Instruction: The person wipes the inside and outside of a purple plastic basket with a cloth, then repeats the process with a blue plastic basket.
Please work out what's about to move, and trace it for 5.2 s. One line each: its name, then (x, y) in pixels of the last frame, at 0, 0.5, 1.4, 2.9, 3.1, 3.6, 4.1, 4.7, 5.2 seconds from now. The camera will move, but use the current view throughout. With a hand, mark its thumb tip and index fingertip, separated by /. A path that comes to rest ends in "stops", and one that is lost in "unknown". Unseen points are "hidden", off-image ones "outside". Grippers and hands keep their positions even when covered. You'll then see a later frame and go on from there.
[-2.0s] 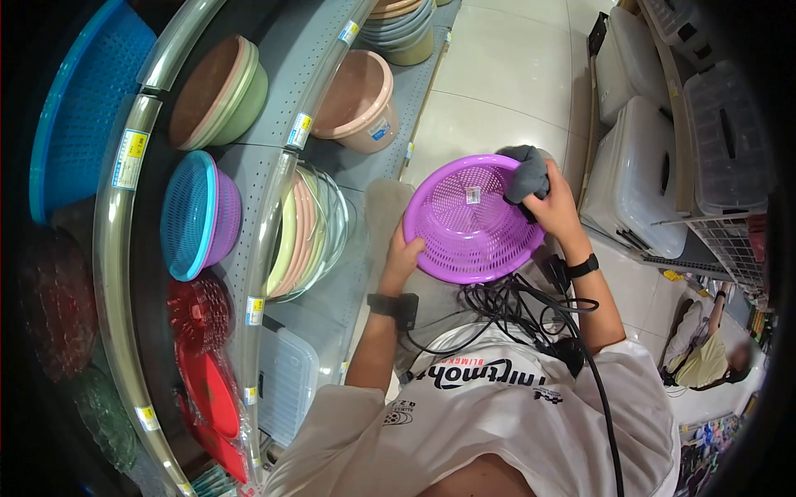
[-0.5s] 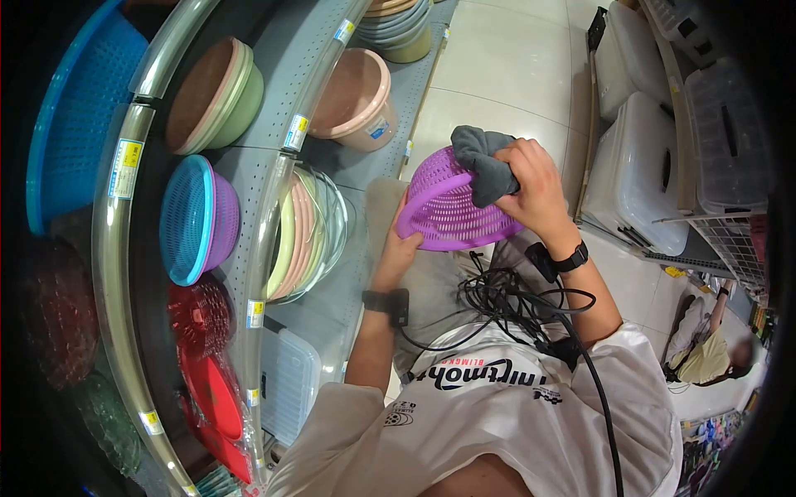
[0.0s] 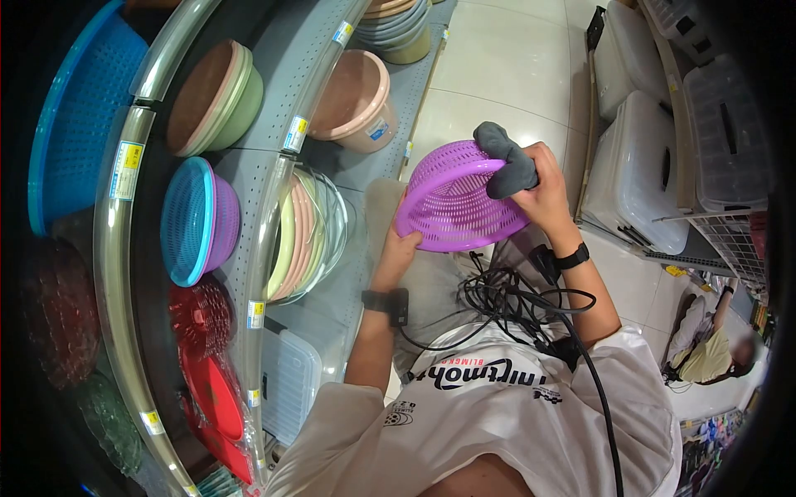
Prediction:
dark gray cloth: (506, 162) (526, 165) (457, 155) (525, 160) (530, 166) (472, 156) (477, 151) (479, 152) (489, 151)
right hand: (506, 179)/(518, 158) (514, 182)/(529, 161) (482, 178)/(470, 155) (514, 177)/(525, 157) (521, 182)/(531, 162) (508, 181)/(492, 154) (495, 172)/(492, 150) (496, 171)/(493, 149) (500, 169)/(501, 148)

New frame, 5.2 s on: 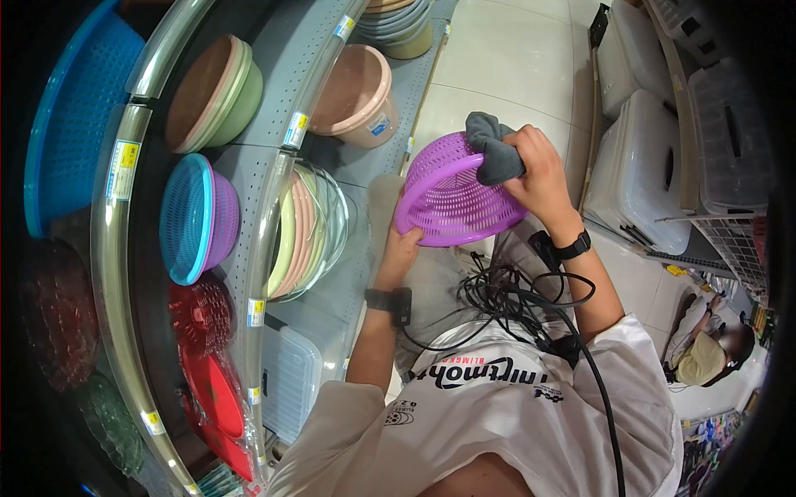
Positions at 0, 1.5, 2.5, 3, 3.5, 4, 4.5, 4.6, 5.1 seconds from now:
dark gray cloth: (494, 149) (502, 149) (511, 150) (514, 151) (520, 155) (526, 159) (529, 162) stops
right hand: (505, 167)/(506, 146) (508, 166)/(514, 146) (510, 169)/(521, 146) (513, 169)/(523, 147) (516, 172)/(527, 150) (516, 177)/(531, 153) stops

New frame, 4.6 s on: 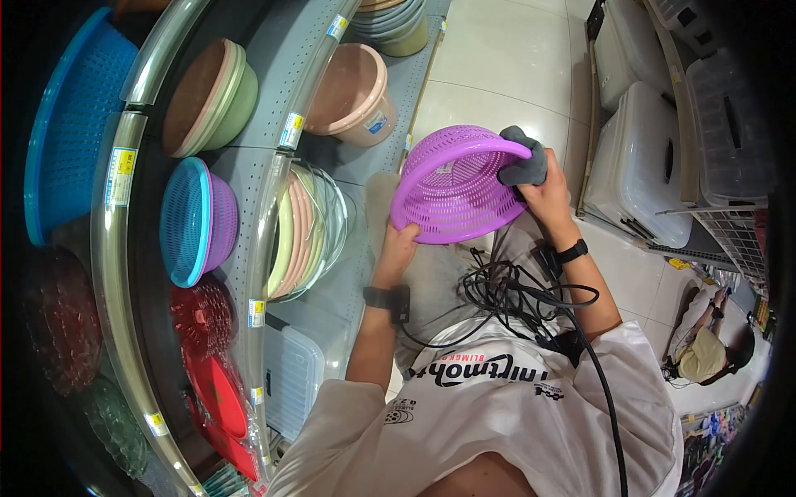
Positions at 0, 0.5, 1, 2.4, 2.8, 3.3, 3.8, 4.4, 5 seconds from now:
purple plastic basket: (460, 184) (461, 184) (462, 183) (449, 198) (450, 197) (452, 196) (454, 193) stops
dark gray cloth: (525, 158) (527, 159) (528, 154) (447, 154) (456, 155) (460, 151) (473, 150) (480, 149) (492, 149)
left hand: (417, 227)/(418, 205) (418, 224)/(417, 202) (425, 225)/(420, 200) (418, 223)/(406, 193) stops
right hand: (516, 175)/(529, 150) (515, 175)/(529, 152) (521, 175)/(534, 151) (478, 164)/(459, 152) (488, 170)/(471, 154) (484, 169)/(474, 149) (495, 169)/(488, 146) (499, 168)/(494, 145) (505, 168)/(506, 145)

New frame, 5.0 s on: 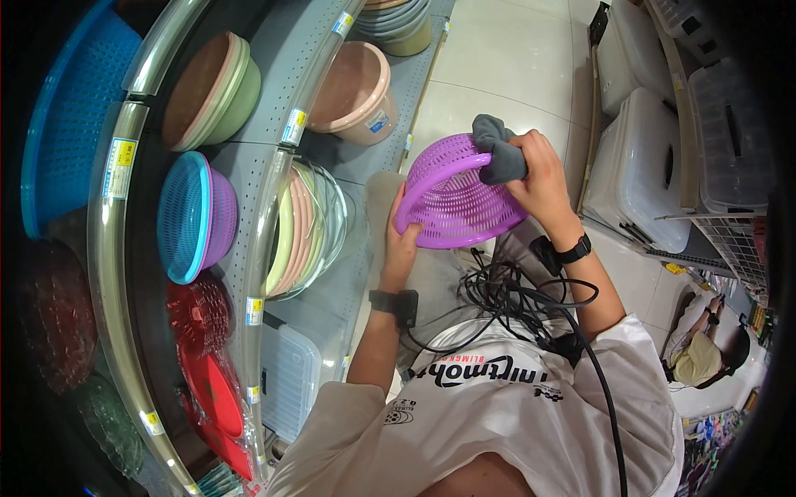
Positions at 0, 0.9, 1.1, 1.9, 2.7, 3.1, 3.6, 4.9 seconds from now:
dark gray cloth: (498, 150) (507, 150) (511, 152) (519, 157) (526, 161) (527, 165) (525, 155) (477, 149)
right hand: (510, 170)/(512, 147) (513, 170)/(519, 147) (513, 171)/(521, 149) (517, 175)/(528, 154) (521, 180)/(532, 157) (522, 182)/(534, 159) (528, 177)/(534, 152) (496, 167)/(491, 145)

